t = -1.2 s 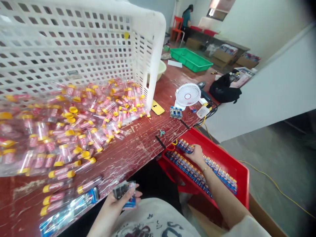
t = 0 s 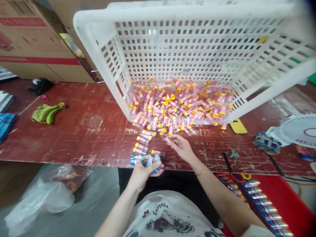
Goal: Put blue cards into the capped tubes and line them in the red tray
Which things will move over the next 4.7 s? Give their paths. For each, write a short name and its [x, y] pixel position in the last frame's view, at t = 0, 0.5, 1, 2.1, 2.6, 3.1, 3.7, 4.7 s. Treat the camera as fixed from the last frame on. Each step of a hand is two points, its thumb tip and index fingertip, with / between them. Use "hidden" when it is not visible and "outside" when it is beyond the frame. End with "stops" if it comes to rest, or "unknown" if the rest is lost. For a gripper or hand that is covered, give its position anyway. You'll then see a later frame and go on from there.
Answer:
stack of blue cards: [152, 163] [164, 159] [175, 156] [182, 170] [152, 170] [153, 160] [159, 158] [181, 167]
clear tube with yellow cap: [167, 138] [182, 152] [189, 157] [259, 183] hidden hidden hidden hidden
clear tube with yellow cap: [158, 153] [158, 153] [158, 153] [158, 153] [158, 153] [173, 146] [171, 150] [259, 185]
left hand: [162, 162]/[159, 162] [180, 166]/[174, 165] [190, 156]/[189, 159] [191, 170]/[190, 170] [161, 170]/[160, 169] [165, 161]/[162, 161] [173, 160]/[171, 158] [192, 167]/[190, 166]
right hand: [170, 141]/[167, 139] [183, 148]/[188, 145] [179, 169]/[188, 151] [250, 184]/[269, 187] [186, 165]/[185, 163] [174, 150]/[176, 138] [175, 159]/[177, 146] [246, 183]/[265, 182]

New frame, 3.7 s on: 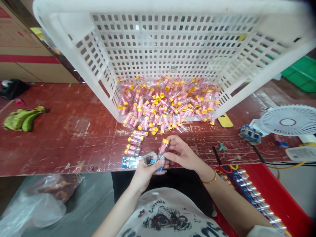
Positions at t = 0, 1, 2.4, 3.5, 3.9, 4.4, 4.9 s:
stack of blue cards: [151, 159] [173, 166] [130, 170] [156, 157] [159, 153] [164, 154] [173, 159]
clear tube with yellow cap: [162, 150] [246, 175] hidden hidden hidden hidden hidden
clear tube with yellow cap: [133, 147] [133, 147] [137, 149] [168, 149] [168, 157] [176, 154] [212, 160]
left hand: [164, 160]/[163, 159] [183, 166]/[182, 164] [137, 167]/[140, 165] [171, 161]/[168, 161] [171, 149]/[173, 150] [176, 155]/[174, 154] [184, 159]/[181, 156]
right hand: [165, 160]/[167, 146] [234, 174]/[250, 172] [138, 149]/[135, 149] [170, 149]/[171, 144] [171, 158]/[171, 147] [170, 165]/[177, 147] [207, 164]/[222, 155]

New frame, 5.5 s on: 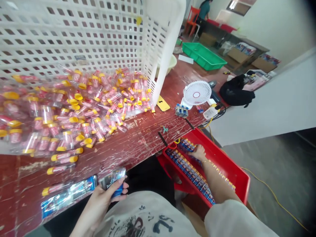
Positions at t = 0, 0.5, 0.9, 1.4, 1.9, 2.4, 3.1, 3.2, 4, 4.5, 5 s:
stack of blue cards: [113, 182] outside outside [53, 208] [70, 197] [75, 196] [79, 191] [81, 189] [123, 174] [128, 176] [62, 207]
clear tube with yellow cap: [55, 188] [55, 188] [49, 187] [72, 176] [93, 164] [96, 164] [107, 172] [109, 171] [169, 150] [200, 155] hidden
left hand: [123, 179]/[125, 180] [20, 228]/[32, 219] [23, 229]/[38, 219] [78, 198]/[79, 194] [86, 190]/[93, 184] [94, 190]/[93, 196] [93, 181]/[102, 173] [97, 181]/[103, 173] [130, 167]/[134, 161] [134, 170]/[137, 162] [74, 196]/[81, 189]
right hand: [188, 152]/[196, 146] [93, 180]/[89, 183] [42, 195]/[27, 191] [59, 181]/[61, 174] [83, 167]/[93, 157] [90, 169]/[89, 163] [95, 196]/[96, 170] [97, 195]/[98, 169] [171, 145]/[173, 145] [201, 145]/[202, 146] [92, 168]/[84, 172]

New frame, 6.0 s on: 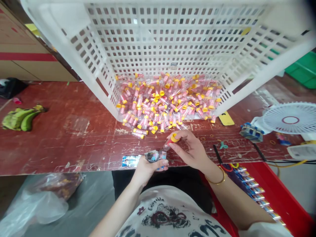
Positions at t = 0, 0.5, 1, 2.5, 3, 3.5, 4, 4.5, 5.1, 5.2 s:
stack of blue cards: [155, 158] [158, 154] [162, 154] hidden hidden [125, 190] [143, 155] [151, 153] [155, 147] [156, 150]
clear tube with yellow cap: [170, 142] [166, 158] [174, 152] [266, 199] hidden hidden hidden hidden hidden hidden
clear tube with yellow cap: [139, 131] [139, 131] [139, 131] [139, 131] [139, 131] [149, 135] [161, 140] [163, 144] [165, 152] [167, 150]
left hand: [168, 161]/[164, 159] [169, 150]/[173, 154] [174, 154]/[173, 154] unknown
right hand: [173, 145]/[175, 141] [165, 176]/[167, 148] [169, 165]/[176, 145] [271, 189]/[269, 191] [230, 164]/[232, 163] [136, 139]/[130, 137] [160, 137]/[163, 135] [166, 142]/[166, 138] [159, 166]/[164, 144] [161, 163]/[167, 145]

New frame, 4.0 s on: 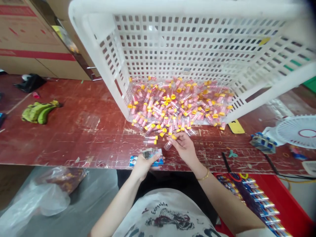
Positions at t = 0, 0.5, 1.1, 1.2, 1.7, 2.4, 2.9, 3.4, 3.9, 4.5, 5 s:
stack of blue cards: [153, 155] [161, 155] [166, 149] [167, 152] [173, 155] [195, 190] [161, 168] [152, 161] [161, 162] [168, 152] [174, 158]
clear tube with yellow cap: [170, 142] [174, 146] [175, 155] [177, 153] [182, 156] [286, 224] hidden hidden hidden hidden hidden
clear tube with yellow cap: [152, 138] [152, 138] [152, 138] [152, 138] [152, 138] [152, 138] [152, 138] [166, 141] [172, 154] [175, 159] [183, 157]
left hand: [162, 153]/[161, 153] [176, 159]/[167, 161] [178, 147]/[179, 151] [180, 151]/[179, 153] [187, 156]/[183, 157] [204, 193]/[202, 195] [170, 168]/[166, 166] [163, 163]/[158, 159] [176, 167]/[170, 167] [178, 150]/[181, 153] [187, 160]/[185, 160]
right hand: [172, 139]/[174, 137] [179, 145]/[179, 141] [169, 168]/[175, 147] [171, 165]/[178, 147] [181, 162]/[185, 151] [292, 211]/[291, 213] [198, 160]/[197, 158] [169, 142]/[168, 137] [173, 151]/[175, 148] [173, 176]/[178, 152] [181, 169]/[188, 152]

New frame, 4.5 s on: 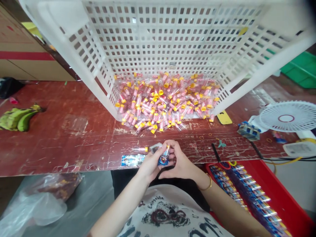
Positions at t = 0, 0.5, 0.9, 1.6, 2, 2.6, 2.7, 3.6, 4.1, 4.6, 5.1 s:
stack of blue cards: [156, 148] [162, 154] [175, 159] [191, 176] [188, 175] [134, 164] [134, 163] [153, 156] [159, 149] [163, 155] [185, 165]
clear tube with yellow cap: [165, 155] [173, 151] [182, 159] [270, 195] [277, 210] hidden hidden hidden hidden hidden hidden
clear tube with yellow cap: [141, 149] [141, 149] [141, 149] [141, 149] [141, 149] [140, 149] [143, 148] [164, 150] [166, 154] [174, 154] [196, 157]
left hand: [165, 145]/[169, 148] [174, 154]/[173, 154] [189, 161]/[186, 161] [200, 178]/[200, 176] [197, 177]/[197, 176] [145, 161]/[145, 160] [144, 160]/[144, 159] [168, 159]/[164, 159] [169, 144]/[173, 150] [176, 156]/[175, 154] [193, 158]/[193, 159]
right hand: [162, 171]/[165, 147] [169, 164]/[175, 147] [188, 157]/[189, 153] [270, 181]/[268, 184] [284, 195]/[286, 197] [146, 151]/[143, 150] [146, 149]/[144, 148] [167, 149]/[168, 146] [166, 169]/[166, 148] [169, 166]/[175, 147] [214, 155]/[212, 154]

